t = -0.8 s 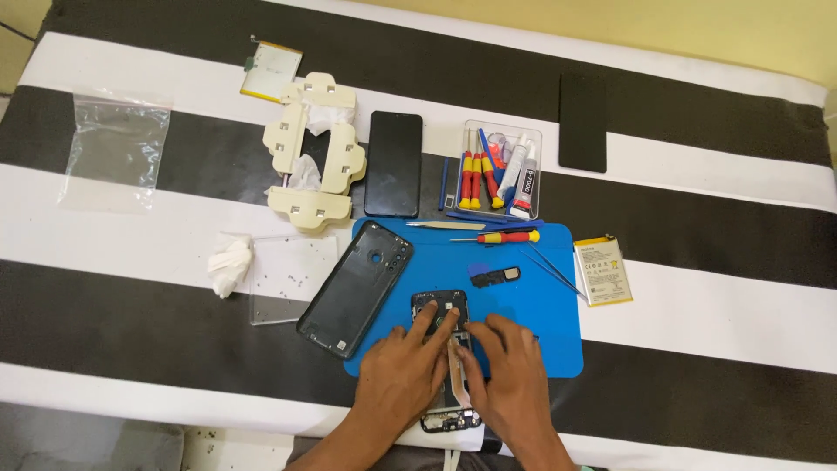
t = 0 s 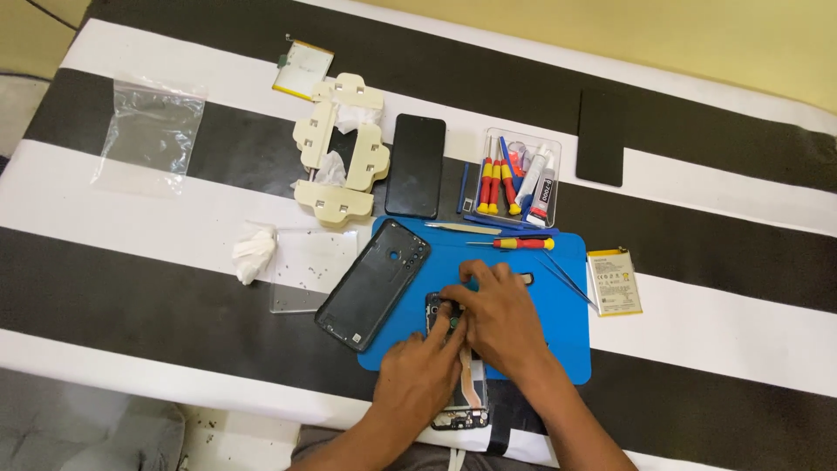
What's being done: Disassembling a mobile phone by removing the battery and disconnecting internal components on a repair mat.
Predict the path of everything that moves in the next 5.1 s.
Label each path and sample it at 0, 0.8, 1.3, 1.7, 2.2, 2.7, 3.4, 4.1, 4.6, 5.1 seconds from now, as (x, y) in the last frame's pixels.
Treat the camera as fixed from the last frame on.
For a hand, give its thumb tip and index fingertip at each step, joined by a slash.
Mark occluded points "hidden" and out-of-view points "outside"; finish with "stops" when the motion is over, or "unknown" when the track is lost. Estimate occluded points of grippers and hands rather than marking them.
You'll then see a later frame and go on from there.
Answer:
right hand: (464, 303)/(442, 296) (460, 369)/(473, 335) (466, 350)/(486, 310) (464, 348)/(488, 307) (544, 407)/(527, 374) outside/(401, 384) (404, 262)/(407, 257) outside/(563, 470) (566, 303)/(549, 282) (562, 320)/(562, 309)

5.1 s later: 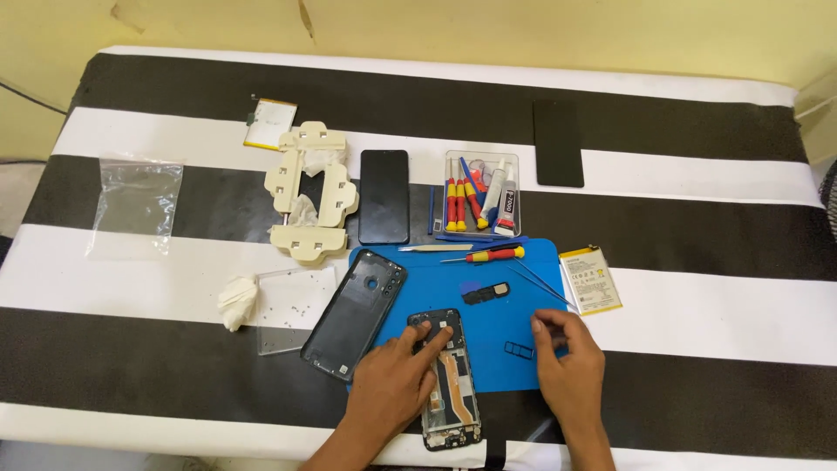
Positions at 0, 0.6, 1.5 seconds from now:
right hand: (536, 325)/(536, 314) (539, 344)/(542, 327) (469, 351)/(466, 342)

